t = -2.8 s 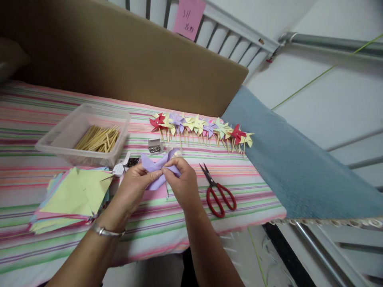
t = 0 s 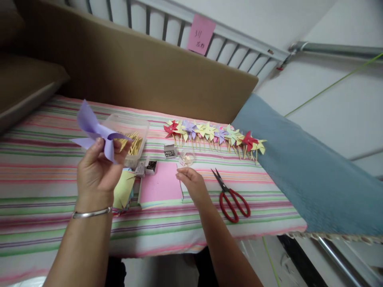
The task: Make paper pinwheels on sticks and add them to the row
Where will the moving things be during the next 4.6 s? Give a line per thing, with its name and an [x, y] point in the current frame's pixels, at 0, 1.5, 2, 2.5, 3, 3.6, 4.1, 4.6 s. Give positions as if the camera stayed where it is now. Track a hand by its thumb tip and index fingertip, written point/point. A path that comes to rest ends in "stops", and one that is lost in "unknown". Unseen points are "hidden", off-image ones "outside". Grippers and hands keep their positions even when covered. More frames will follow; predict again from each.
purple paper pinwheel: [98, 135] [51, 135] [95, 136] [121, 138] [129, 140] [132, 141] [133, 141] [158, 157]
thin wooden stick: hidden [127, 139] [170, 166] [183, 177] [186, 175] [187, 176] stops
left hand: [103, 138]/[99, 140] [60, 137]/[57, 141] [103, 139]/[99, 140] [127, 143]/[125, 138] [133, 145]/[132, 146] [135, 146]/[133, 147] [136, 146]/[134, 148] [161, 158]/[158, 155]
right hand: [178, 172]/[177, 170] [131, 131]/[128, 132] [188, 152]/[185, 154] [193, 163]/[191, 167] [196, 163]/[195, 169] [198, 163]/[197, 168] [199, 162]/[199, 169] [193, 166]/[189, 164]

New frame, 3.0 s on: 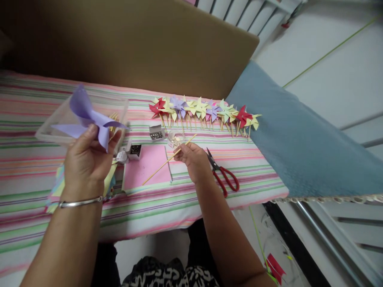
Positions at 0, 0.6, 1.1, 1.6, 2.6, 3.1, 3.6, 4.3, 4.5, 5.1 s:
purple paper pinwheel: [90, 122] [95, 123] [96, 123] [133, 140] [170, 159] [169, 157] [167, 157] [165, 156] stops
left hand: [99, 128]/[96, 129] [101, 128]/[97, 130] [103, 129]/[99, 131] [136, 141]/[133, 138] [162, 155]/[166, 153] [160, 154]/[163, 153] [160, 154]/[161, 152] stops
right hand: [181, 144]/[181, 151] [183, 144]/[183, 150] [185, 143]/[185, 150] [177, 148]/[174, 146] [170, 157]/[166, 154] [172, 158]/[166, 153] [172, 156]/[164, 153] [169, 155]/[166, 160] stops

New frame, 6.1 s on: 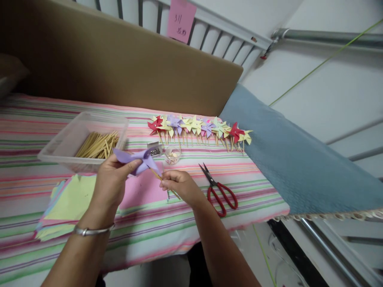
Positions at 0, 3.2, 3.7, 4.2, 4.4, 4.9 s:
purple paper pinwheel: [139, 159] [228, 129] stops
thin wooden stick: [166, 184] hidden [226, 146] stops
left hand: [141, 160]/[136, 158] [146, 157]/[144, 152] [130, 160]/[133, 153] [141, 199]/[150, 199] [142, 198]/[154, 197] [141, 192]/[147, 197]

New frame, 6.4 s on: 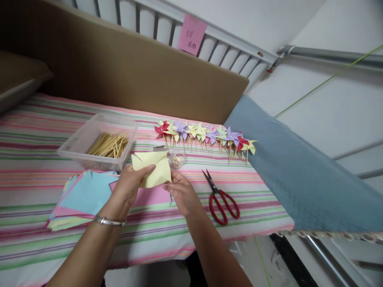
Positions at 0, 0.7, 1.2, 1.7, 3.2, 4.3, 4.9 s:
yellow paper square with slits: [152, 169] [172, 166] [165, 167] [132, 152] [132, 157] [122, 151] [129, 159]
red-handled scissors: [218, 195] [218, 195] [218, 195] [216, 193] [222, 204] [178, 210] [176, 212]
left hand: [158, 165]/[154, 159] [162, 168]/[161, 167] [166, 169]/[164, 161] [134, 155]/[129, 149] [134, 157]/[132, 149] [123, 150]/[121, 145] [134, 160]/[132, 149]
right hand: [168, 183]/[167, 173] [180, 172]/[179, 170] [171, 175]/[170, 172] [209, 181]/[208, 179] [223, 206]/[226, 198] [161, 213]/[161, 208] [160, 217]/[161, 211]

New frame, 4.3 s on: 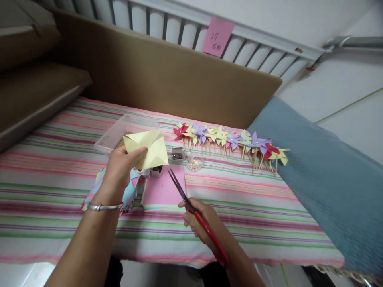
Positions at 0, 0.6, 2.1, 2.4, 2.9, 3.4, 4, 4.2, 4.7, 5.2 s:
yellow paper square with slits: [147, 149] [153, 157] [160, 162] [160, 163] [155, 160] [184, 196] [186, 174] [174, 164] [160, 160] [161, 163]
red-handled scissors: [195, 214] [193, 215] [191, 213] [191, 214] [209, 206] [215, 192] [212, 186] [204, 188] [191, 212] [191, 213]
left hand: [148, 149]/[145, 144] [157, 158]/[155, 148] [163, 165]/[162, 157] [163, 164]/[161, 157] [158, 161]/[156, 151] [187, 195]/[191, 188] [192, 173]/[190, 167] [178, 164]/[175, 158] [164, 161]/[162, 156] [165, 165]/[165, 159]
right hand: [180, 214]/[179, 209] [179, 218]/[179, 213] [177, 217]/[176, 214] [176, 217]/[177, 215] [200, 211]/[195, 198] [199, 198]/[199, 185] [199, 183]/[204, 177] [189, 188]/[194, 178] [180, 213]/[177, 205] [180, 214]/[177, 209]

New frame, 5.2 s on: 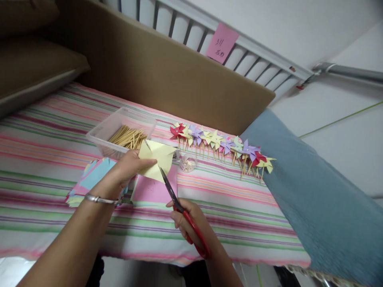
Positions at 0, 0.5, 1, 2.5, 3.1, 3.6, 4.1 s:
yellow paper square with slits: [156, 159] [157, 161] [158, 162] [182, 192] [182, 174] [159, 157] [158, 158]
red-handled scissors: [182, 211] [182, 211] [182, 211] [204, 193] [200, 186] [184, 207] [183, 209]
left hand: [160, 162]/[161, 157] [161, 164]/[162, 159] [163, 164]/[163, 160] [181, 191]/[181, 190] [186, 175]/[185, 169] [162, 159]/[161, 153] [162, 161]/[162, 155]
right hand: [170, 212]/[167, 207] [169, 212]/[167, 208] [170, 211]/[168, 209] [191, 195]/[193, 184] [191, 184]/[195, 175] [172, 209]/[170, 197] [170, 211]/[168, 205]

